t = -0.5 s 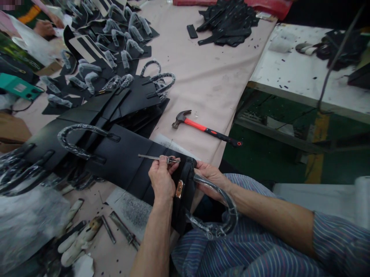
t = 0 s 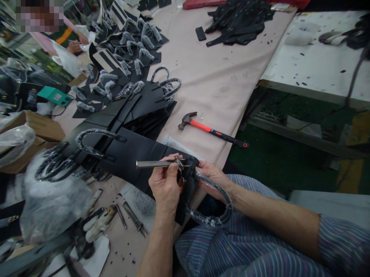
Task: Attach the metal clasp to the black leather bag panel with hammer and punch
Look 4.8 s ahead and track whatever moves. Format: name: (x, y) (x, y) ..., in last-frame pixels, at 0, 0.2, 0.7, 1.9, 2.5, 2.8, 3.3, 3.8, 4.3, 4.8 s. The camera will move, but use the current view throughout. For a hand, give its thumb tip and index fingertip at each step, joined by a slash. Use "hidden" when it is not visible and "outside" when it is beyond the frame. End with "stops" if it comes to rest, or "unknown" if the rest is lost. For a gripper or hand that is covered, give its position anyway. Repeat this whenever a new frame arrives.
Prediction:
black leather bag panel with handles: (142, 163) (144, 162) (148, 162) (148, 163) (146, 172) (148, 178) (148, 177) (142, 179) (142, 179) (142, 182)
metal punch: (155, 164) (161, 169) (164, 176) (169, 176) (175, 182) (178, 191) (177, 198) (179, 209) (172, 202) (173, 195)
left hand: (175, 163)/(174, 159) (181, 167)/(180, 164) (183, 171)/(180, 167) (185, 171)/(183, 167) (184, 177)/(185, 176) (184, 185)/(185, 183) (182, 188)/(184, 186) (180, 197)/(182, 194) (178, 193)/(179, 189) (177, 191)/(178, 188)
right hand: (192, 169)/(188, 166) (192, 171)/(189, 167) (194, 172)/(190, 168) (195, 170)/(190, 167) (193, 182)/(194, 183) (192, 182)/(198, 189) (192, 184)/(200, 192) (188, 187)/(196, 196) stops

